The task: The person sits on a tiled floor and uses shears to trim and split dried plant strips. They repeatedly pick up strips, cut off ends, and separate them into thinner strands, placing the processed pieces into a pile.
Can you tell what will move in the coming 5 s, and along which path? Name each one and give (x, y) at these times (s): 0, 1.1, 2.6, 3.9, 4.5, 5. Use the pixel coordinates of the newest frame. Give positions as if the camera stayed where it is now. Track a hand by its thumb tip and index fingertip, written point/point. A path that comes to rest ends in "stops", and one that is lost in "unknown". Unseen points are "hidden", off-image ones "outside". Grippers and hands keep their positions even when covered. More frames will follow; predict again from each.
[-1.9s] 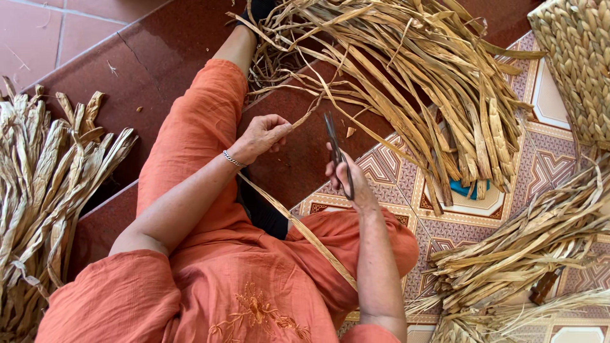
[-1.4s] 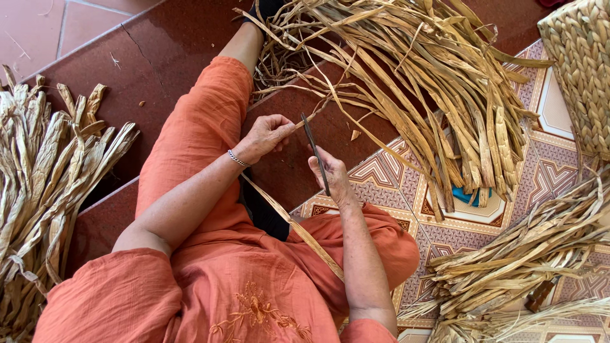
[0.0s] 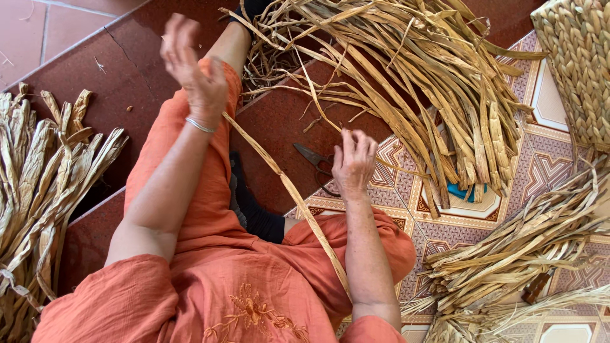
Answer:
black metal shears: (319, 164) (319, 155) (342, 156) (397, 163) (382, 157) (375, 161)
long flat dried plant strip: (286, 181) (286, 181) (286, 181) (310, 174) (320, 200) (312, 208)
thin dried plant strip: (343, 131) (261, 147) (256, 141) (265, 141) stops
left hand: (206, 52)/(193, 19) (281, 103)/(282, 106) (209, 61)/(212, 63) (294, 173)/(304, 142) (362, 146)/(364, 138) (353, 159)/(358, 150)
right hand: (335, 144)/(343, 130) (329, 176)/(335, 156) (336, 161)/(337, 150) (422, 166)/(392, 148) (384, 160)/(374, 145) (357, 159)/(375, 148)

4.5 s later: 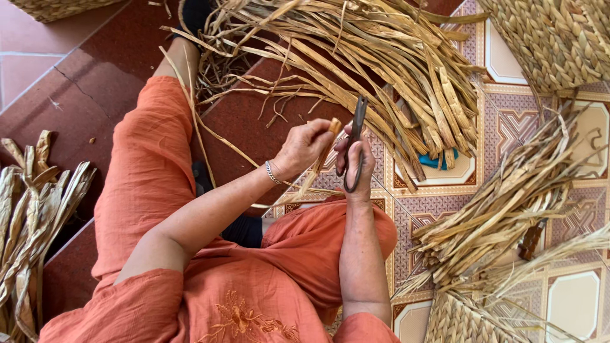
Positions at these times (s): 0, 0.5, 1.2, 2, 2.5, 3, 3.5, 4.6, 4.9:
black metal shears: (355, 141) (345, 146) (336, 152) (317, 163) (320, 163) (417, 172) (342, 152) (330, 159) (328, 158)
long flat dried plant strip: (295, 193) (288, 203) (282, 207) (264, 219) (263, 220) (233, 192) (247, 201) stops
long crooked dried plant strip: hidden hidden hidden hidden hidden hidden hidden (320, 134) (305, 135)
left hand: (333, 135)/(334, 127) (328, 149)/(330, 139) (317, 139)/(317, 136) (308, 133)/(310, 134) (312, 137)/(313, 140) (340, 178)/(348, 158) (293, 115)/(295, 114) (288, 119)/(287, 118) (276, 134)/(277, 131)
right hand: (358, 144)/(346, 131) (332, 148)/(347, 134) (327, 147)/(337, 135) (307, 158)/(323, 144) (312, 155)/(322, 145) (437, 171)/(421, 153) (332, 159)/(345, 144) (321, 163)/(329, 158) (358, 148)/(362, 136)

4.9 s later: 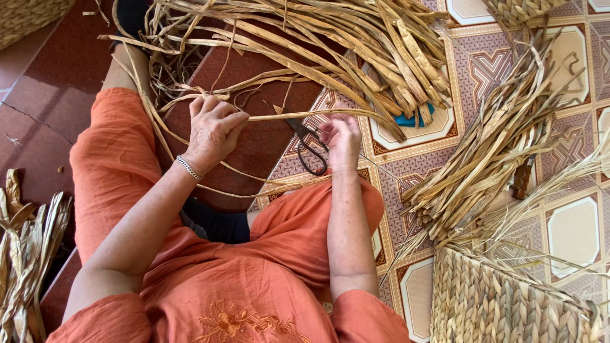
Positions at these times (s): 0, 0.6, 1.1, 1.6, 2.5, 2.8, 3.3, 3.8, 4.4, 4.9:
long crooked dried plant strip: (276, 117) (268, 142) (244, 166) (253, 172) (247, 173) (274, 147) (263, 163) (276, 152) stops
left hand: (245, 122)/(245, 118) (263, 131)/(267, 107) (285, 120)/(283, 116) (285, 124)/(289, 120) (280, 139)/(283, 146) (278, 149)/(280, 126) (278, 140)/(284, 123) (266, 160)/(273, 156) (269, 145)/(274, 154) (263, 161)/(269, 160)
right hand: (334, 119)/(336, 107) (300, 116)/(301, 119) (299, 121)/(302, 117) (302, 122)/(298, 118) (303, 128)/(297, 114) (322, 129)/(322, 119) (306, 128)/(302, 123) (335, 117)/(332, 114) (282, 145)/(280, 133) (307, 131)/(305, 114)

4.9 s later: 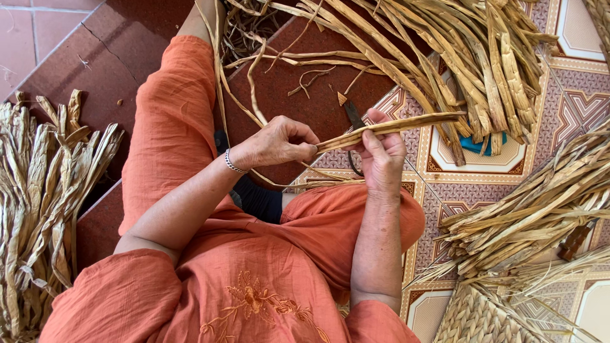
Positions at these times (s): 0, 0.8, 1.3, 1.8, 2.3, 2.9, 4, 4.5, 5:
black metal shears: (357, 127) (357, 127) (357, 127) (357, 127) (357, 127) (357, 127) (351, 119) (330, 125) (327, 127)
long crooked dried plant strip: (324, 146) (331, 135) (324, 132) (321, 127) (327, 135) (300, 145) (293, 153) stops
left hand: (311, 150)/(317, 150) (320, 138)/(317, 135) (303, 131)/(302, 128) (283, 130)/(277, 128) (317, 126)/(318, 120) (344, 102)/(343, 98) (323, 83)/(327, 82) (333, 97)/(334, 95) (332, 95)/(334, 98)
right hand: (365, 132)/(368, 113) (419, 133)/(422, 120) (457, 141)/(461, 129) (448, 136)/(453, 132) (385, 122)/(381, 123) (336, 126)/(341, 116) (352, 128)/(360, 103) (337, 132)/(344, 105) (333, 129)/(340, 110)

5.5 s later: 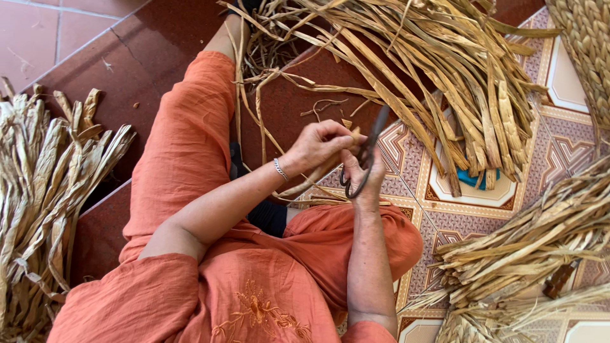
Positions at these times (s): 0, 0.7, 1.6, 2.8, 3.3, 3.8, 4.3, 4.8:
black metal shears: (367, 152) (424, 165) (297, 125) (313, 130) (288, 142) (291, 134) (309, 139) (340, 138)
long crooked dried plant strip: (295, 191) (297, 177) (300, 166) (299, 171) stops
tapered dried plant strip: hidden hidden (357, 100) (357, 100) (349, 96) (346, 93) (364, 92) (364, 92)
left hand: (351, 140)/(353, 138) (276, 83)/(274, 86) (261, 100)/(264, 103) (237, 105)/(236, 104) (267, 83)/(270, 83) (283, 107)/(283, 102) (224, 40)/(213, 28) (305, 103)/(303, 109)
right hand: (347, 152)/(355, 141) (418, 167)/(433, 158) (297, 123)/(313, 102) (319, 130)/(314, 121) (307, 134)/(290, 134) (308, 133)/(290, 130) (319, 136)/(305, 132) (367, 140)/(331, 128)

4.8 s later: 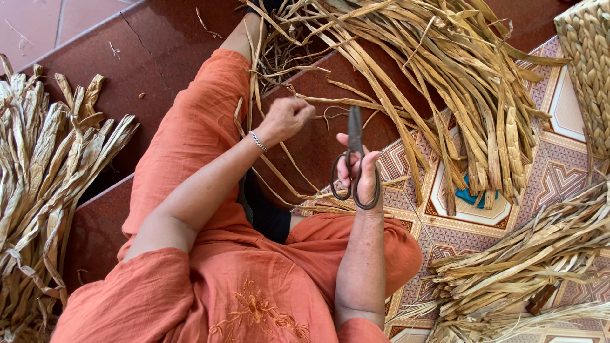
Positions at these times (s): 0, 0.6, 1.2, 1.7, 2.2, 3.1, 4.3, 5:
black metal shears: (356, 155) (347, 149) (337, 143) (337, 145) (347, 147) (332, 112) (322, 154) (325, 150)
tapered dried plant strip: (376, 107) (376, 107) (376, 107) (376, 107) (376, 107) (376, 107) (396, 119) (416, 142)
narrow tan dried plant strip: (362, 94) (362, 94) (359, 108) (362, 102) (362, 102) (362, 104) (367, 108) (374, 117)
left hand: (314, 108)/(311, 113) (293, 69)/(290, 67) (304, 103)/(302, 99) (298, 87)/(294, 86) unknown
right hand: (376, 153)/(339, 137) (367, 144)/(335, 132) (341, 136)/(328, 122) (345, 139)/(325, 130) (363, 139)/(337, 131) (345, 100)/(322, 103) (315, 164)/(323, 136) (362, 145)/(362, 141)

